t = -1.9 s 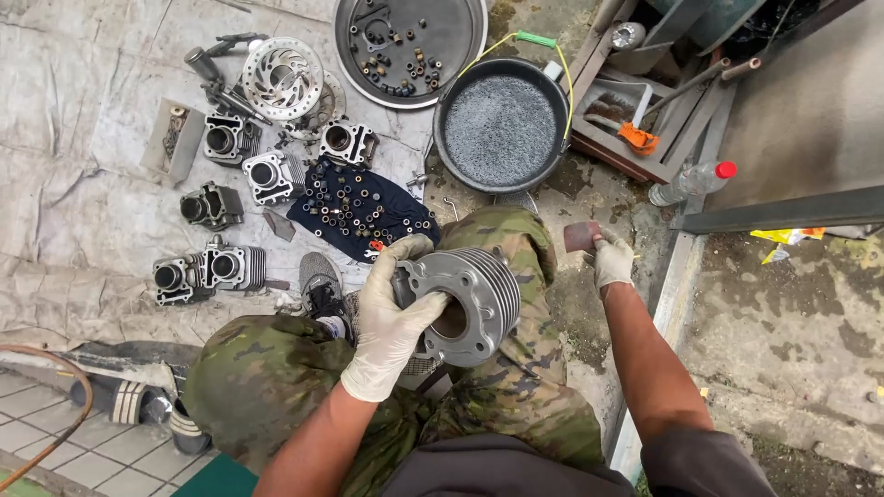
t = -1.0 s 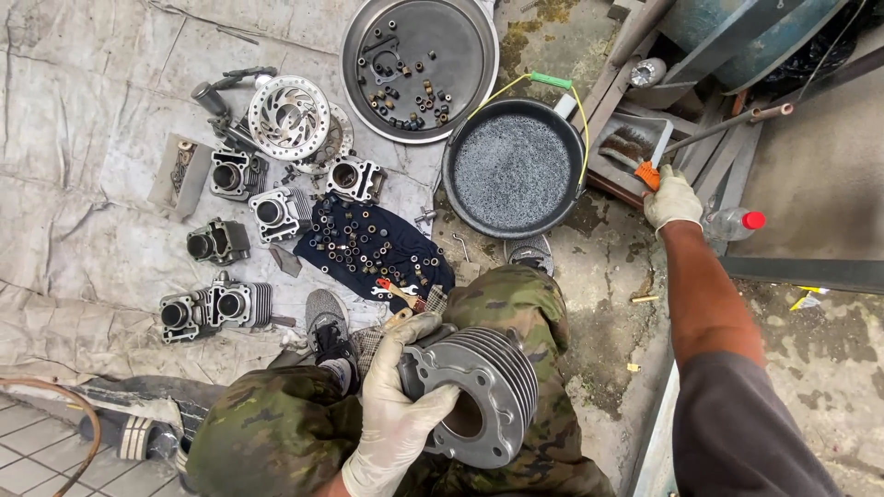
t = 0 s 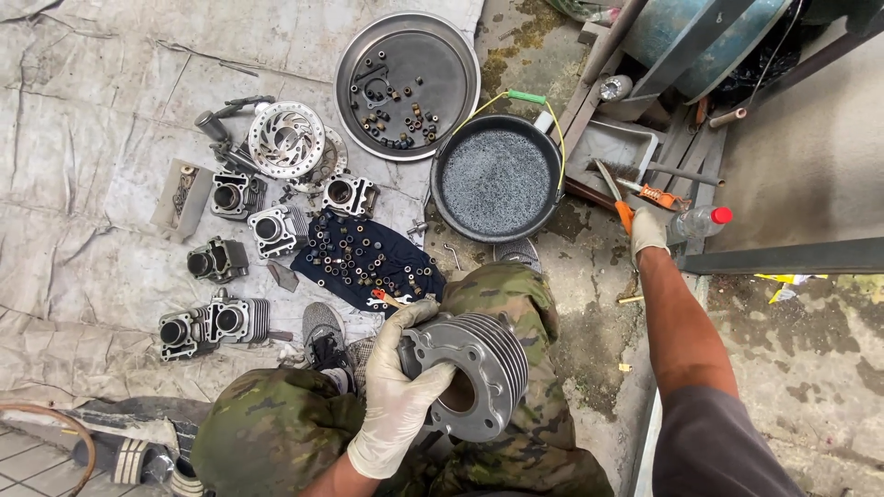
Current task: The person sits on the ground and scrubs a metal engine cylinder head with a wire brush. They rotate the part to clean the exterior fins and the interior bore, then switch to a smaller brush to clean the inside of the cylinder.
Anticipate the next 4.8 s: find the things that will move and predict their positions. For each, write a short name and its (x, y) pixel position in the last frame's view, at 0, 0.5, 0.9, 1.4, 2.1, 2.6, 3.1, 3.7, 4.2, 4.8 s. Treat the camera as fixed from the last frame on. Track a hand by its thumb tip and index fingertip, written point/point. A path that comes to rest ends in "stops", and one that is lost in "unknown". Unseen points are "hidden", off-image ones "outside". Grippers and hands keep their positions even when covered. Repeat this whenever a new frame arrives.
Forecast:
finned metal engine cylinder: (467, 376) (464, 371) (464, 369) (463, 371) (474, 364) (478, 358) (474, 350) (474, 349) (442, 356) (431, 354)
wire brush with orange handle: (638, 189) (628, 186) (617, 165) (617, 165) (617, 165) (602, 166) (622, 168) (684, 335) (607, 389) (592, 398)
knife with orange handle: (617, 199) (632, 197) (640, 202) (595, 273) (586, 293) stops
left hand: (452, 365)/(431, 307) (448, 362)/(427, 305) (448, 358)/(425, 302) (448, 361)/(431, 308) (460, 355)/(444, 301) (459, 351)/(446, 295) (460, 339)/(439, 286) (466, 340)/(430, 293) (430, 352)/(392, 303) (418, 349)/(388, 299)
right hand: (632, 210)/(633, 224) (634, 206)/(628, 215) (648, 211)/(636, 204) (603, 281)/(596, 286) (629, 178)/(645, 171) (610, 176)/(629, 186) (636, 209)/(636, 204) (654, 379)/(656, 322) (617, 420)/(606, 387) (609, 424)/(599, 374)

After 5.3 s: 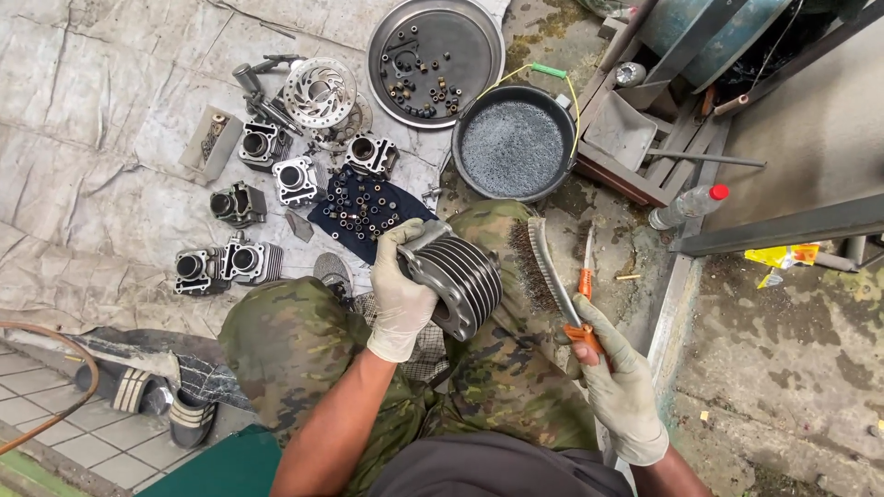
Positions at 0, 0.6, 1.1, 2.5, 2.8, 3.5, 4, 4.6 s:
finned metal engine cylinder: (450, 280) (454, 277) (457, 278) (499, 302) (506, 308) (511, 312) (508, 312) (508, 303)
wire brush with orange handle: (558, 295) (545, 329) (555, 335) (567, 318) (564, 324) (580, 304) (574, 320) (624, 287)
left hand: (453, 263)/(421, 230) (445, 258)/(419, 215) (450, 254)/(416, 215) (511, 289)/(439, 251) (522, 302)/(442, 262) (518, 309)/(447, 276) (523, 320)/(444, 279) (496, 279)/(465, 281)
right hand: (577, 347)/(583, 305) (566, 377)/(571, 336) (576, 383)/(577, 341) (622, 371)/(621, 328) (621, 381)/(610, 337) (630, 382)/(621, 336) (631, 378)/(625, 334) (660, 355)/(667, 319)

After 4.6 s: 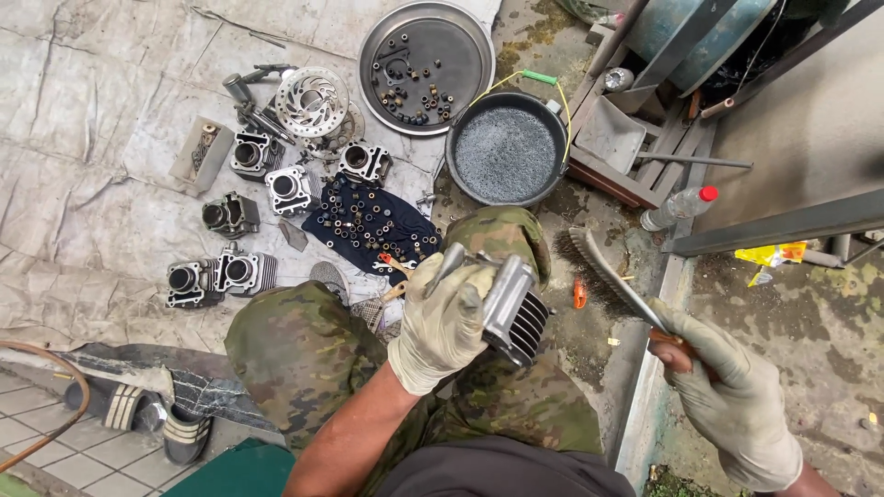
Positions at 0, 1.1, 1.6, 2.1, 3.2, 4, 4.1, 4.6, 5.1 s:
finned metal engine cylinder: (510, 309) (501, 296) (483, 300) (470, 300) (487, 320) (494, 313) (489, 317) stops
wire brush with orange handle: (622, 290) (591, 307) (630, 310) (599, 299) (559, 307) (563, 288) (565, 315) (577, 309) (574, 305)
left hand: (496, 285)/(467, 289) (468, 272)/(466, 254) (496, 288)/(452, 252) (415, 219)/(457, 246) (482, 281)/(475, 263) stops
right hand: (659, 356)/(664, 320) (625, 378)/(627, 339) (668, 359)/(664, 333) (637, 335)/(633, 305) (616, 309)/(593, 286) (623, 301)/(613, 278) (621, 319)/(607, 297) (634, 323)/(620, 301) (635, 325)/(615, 294)

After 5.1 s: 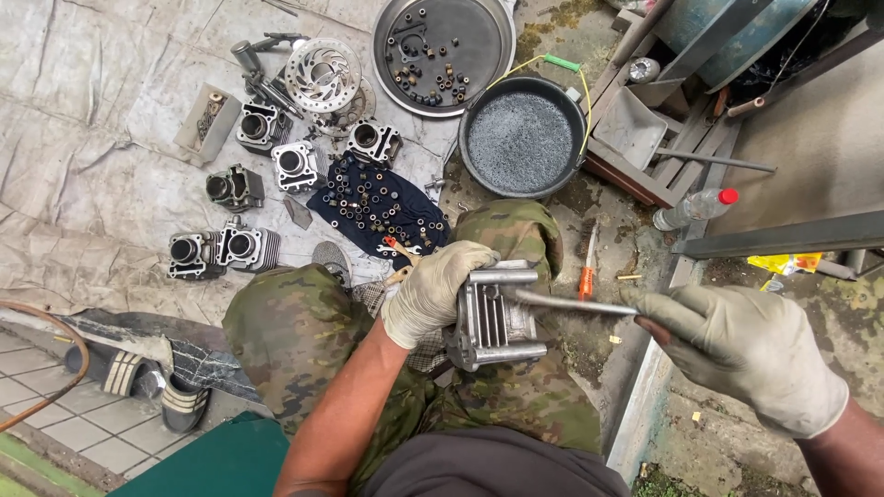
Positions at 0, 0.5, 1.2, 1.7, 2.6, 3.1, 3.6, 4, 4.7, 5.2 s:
finned metal engine cylinder: (499, 315) (497, 312) (497, 323) (496, 316) (499, 273) (488, 269) (489, 262) (498, 267) stops
wire brush with orange handle: (583, 305) (569, 303) (581, 348) (604, 301) (626, 295) (574, 317) (591, 267) (609, 312) (591, 322) (596, 295)
left hand: (492, 274)/(489, 255) (490, 273)/(486, 254) (492, 277)/(488, 262) (492, 271)/(491, 256) (474, 241)/(470, 223) (457, 246)/(454, 225) (448, 250)/(448, 215) (476, 263)/(449, 213) (495, 267)/(469, 197) (505, 270)/(465, 200)
right hand: (645, 330)/(627, 297) (636, 325)/(635, 310) (654, 358)/(630, 323) (666, 321)/(663, 303) (663, 330)/(671, 311) (605, 341)/(613, 316) (619, 310)/(625, 286) (638, 350)/(649, 331) (659, 330)/(655, 307) (654, 319)/(653, 298)

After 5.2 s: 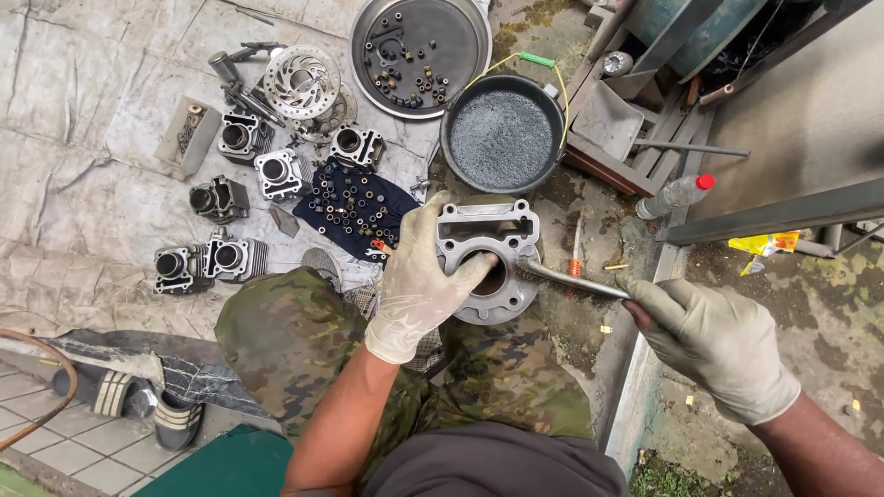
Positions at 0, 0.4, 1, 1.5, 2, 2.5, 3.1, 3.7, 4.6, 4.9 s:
finned metal engine cylinder: (488, 262) (482, 262) (488, 243) (449, 240) (457, 250) (461, 250) (457, 248) (467, 254) (471, 254) (483, 264)
wire brush with orange handle: (580, 283) (584, 274) (598, 285) (569, 271) (573, 272) (566, 281) (550, 310) (560, 324) (593, 311) (559, 235)
left hand: (488, 263)/(447, 196) (480, 333)/(424, 206) (519, 301)/(419, 217) (494, 289)/(382, 231) (498, 298)/(388, 241) (505, 291)/(391, 248) (498, 295)/(387, 246) (501, 296)/(399, 259) (510, 301)/(402, 253) (515, 294)/(414, 266)
right hand: (637, 303)/(634, 282) (636, 292)/(631, 271) (646, 318)/(642, 290) (612, 299)/(611, 282) (614, 302)/(612, 269) (611, 316)/(611, 295) (602, 331)/(592, 300) (605, 344)/(599, 316) (639, 344)/(634, 310) (602, 268)/(600, 246)

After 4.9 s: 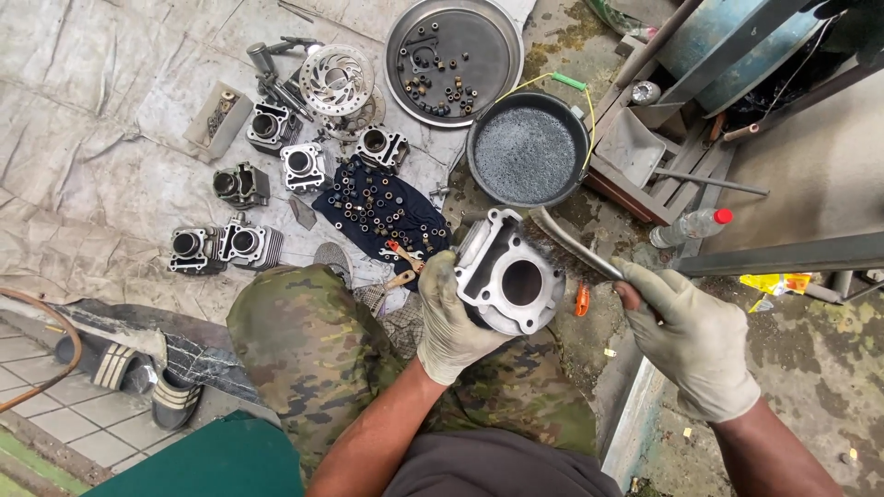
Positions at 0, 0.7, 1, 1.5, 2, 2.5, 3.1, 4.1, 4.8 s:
finned metal engine cylinder: (510, 273) (507, 270) (505, 270) (510, 268) (502, 262) (502, 264) (488, 265) stops
wire brush with orange handle: (583, 253) (575, 240) (544, 241) (552, 237) (616, 251) (589, 257) (602, 266) (594, 261) (581, 256)
left hand: (536, 306)/(445, 268) (532, 305)/(445, 264) (527, 305)/(440, 263) (532, 310)/(447, 265) (524, 309)/(437, 246) (522, 313)/(440, 238) (499, 341)/(432, 223) (515, 328)/(432, 228) (508, 330)/(430, 224)
right hand: (623, 289)/(623, 266) (617, 271)/(613, 243) (586, 284)/(579, 251) (599, 283)/(591, 248) (650, 294)/(654, 269) (628, 296)/(625, 271) (643, 298)/(636, 269) (635, 295)/(630, 257) (624, 283)/(620, 250)

